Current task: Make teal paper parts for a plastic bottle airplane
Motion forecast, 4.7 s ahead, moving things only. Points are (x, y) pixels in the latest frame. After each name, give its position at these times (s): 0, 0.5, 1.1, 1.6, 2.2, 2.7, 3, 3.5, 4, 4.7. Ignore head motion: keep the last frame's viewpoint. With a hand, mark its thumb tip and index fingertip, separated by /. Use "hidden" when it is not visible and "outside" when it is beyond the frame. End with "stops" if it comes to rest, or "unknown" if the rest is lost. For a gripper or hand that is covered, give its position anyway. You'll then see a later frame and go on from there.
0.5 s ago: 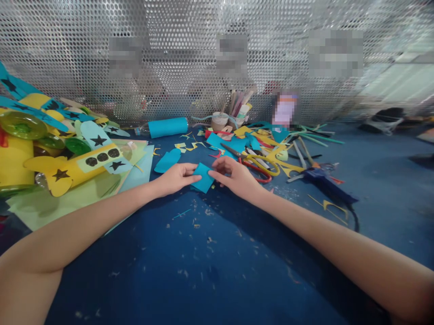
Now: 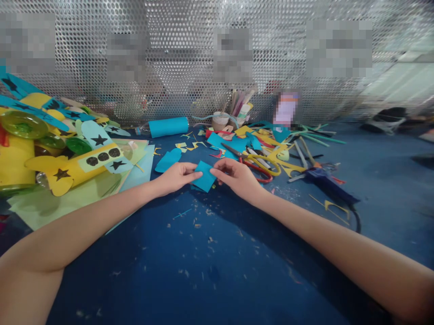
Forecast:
red and yellow scissors: (253, 162) (253, 162) (253, 162) (247, 162) (243, 152) (242, 153) (247, 148) (246, 149) (241, 156) (233, 167)
teal paper piece: (204, 176) (204, 175) (205, 176) (204, 171) (199, 158) (210, 169) (212, 164) (211, 164) (186, 127) (197, 138)
left hand: (206, 174)/(200, 181) (204, 173)/(206, 178) (204, 173)/(205, 173) (201, 168)/(200, 165) (196, 152)/(191, 143) (209, 168)/(205, 162) (210, 169)/(205, 170) (208, 166)/(200, 170) (183, 131)/(179, 138) (197, 141)/(195, 146)
right hand: (210, 170)/(214, 171) (210, 172)/(213, 173) (215, 163)/(215, 171) (245, 165)/(255, 169) (218, 152)/(227, 163) (215, 163)/(224, 159) (220, 157)/(229, 153) (219, 157)/(229, 154) unknown

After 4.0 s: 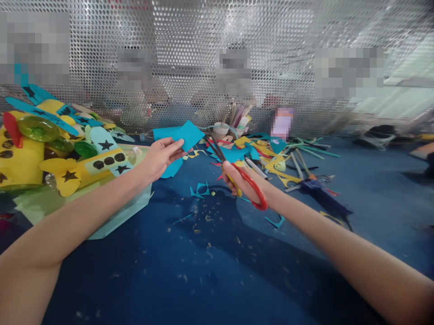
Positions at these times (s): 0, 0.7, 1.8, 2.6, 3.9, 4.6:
red and yellow scissors: (239, 165) (231, 175) (229, 175) (230, 177) (267, 176) (267, 176)
teal paper piece: (189, 136) (200, 147) (199, 148) (203, 154) (219, 169) (234, 157)
thin teal paper scraps: (200, 190) (200, 190) (200, 190) (200, 190) (202, 193) (222, 152)
left hand: (186, 140)/(183, 146) (199, 150)/(198, 154) (198, 150)/(198, 154) (201, 156)/(202, 159) (209, 189)/(204, 177) (222, 155)/(221, 155)

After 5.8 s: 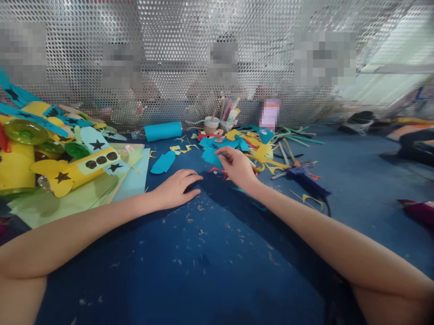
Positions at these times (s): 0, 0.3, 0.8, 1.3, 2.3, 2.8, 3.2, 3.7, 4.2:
teal paper piece: (212, 156) (221, 148) (221, 149) (206, 160) (197, 185) (194, 190) (193, 187) stops
left hand: (199, 190)/(203, 180) (212, 175)/(217, 171) (214, 153)/(217, 154) (210, 146)/(215, 145) (194, 198)/(194, 196) (191, 195)/(191, 191) (190, 191)/(190, 193) stops
right hand: (220, 158)/(214, 156) (229, 149)/(225, 147) (229, 151)/(226, 149) (215, 162)/(211, 157) (197, 181)/(194, 181) (198, 191)/(197, 187) (196, 191)/(199, 191) (202, 188)/(199, 188) (200, 191)/(198, 192)

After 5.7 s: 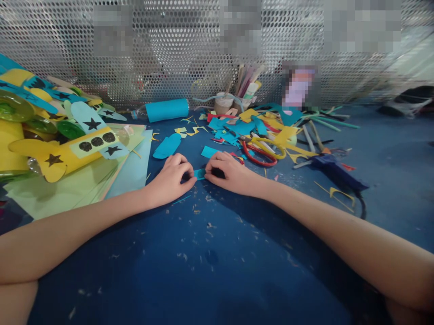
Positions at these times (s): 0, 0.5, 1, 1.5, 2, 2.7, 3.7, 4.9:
left hand: (194, 178)/(191, 178) (196, 177)/(198, 179) (197, 181)/(197, 179) (197, 178)/(196, 179) (195, 175)/(201, 178) (195, 176)/(199, 177) stops

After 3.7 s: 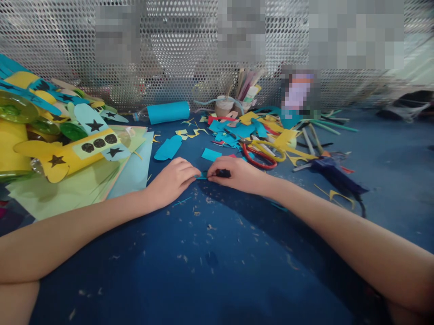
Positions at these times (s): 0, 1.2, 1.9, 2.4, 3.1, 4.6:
teal paper piece: (203, 176) (202, 175) (205, 172) (210, 167) (207, 153) (206, 155)
left hand: (198, 177)/(201, 178) (196, 177)/(198, 178) (203, 174)/(200, 177) (199, 174)/(208, 173) (205, 156)/(200, 150) (205, 155)/(199, 156)
right hand: (210, 177)/(209, 180) (210, 177)/(208, 179) (210, 171)/(208, 172) (207, 160)/(208, 176) (210, 158)/(212, 165) (206, 166)/(206, 169)

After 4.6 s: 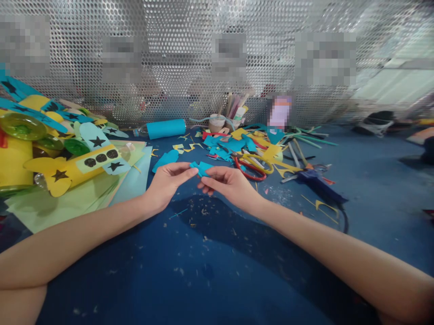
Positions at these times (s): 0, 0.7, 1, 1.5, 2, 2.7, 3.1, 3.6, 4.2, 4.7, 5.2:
dark blue glue gun: (319, 186) (319, 186) (319, 186) (319, 186) (319, 186) (319, 186) (319, 186) (319, 186) (319, 186) (326, 189) (351, 123)
right hand: (199, 179)/(200, 182) (199, 181)/(199, 184) (198, 181)/(200, 185) (199, 180)/(198, 186) (200, 181)/(198, 186) (199, 180)/(196, 189) (199, 181)/(195, 188) (197, 185)/(198, 190) (255, 160)/(257, 163) (319, 186)/(323, 183) (332, 133)/(353, 128)

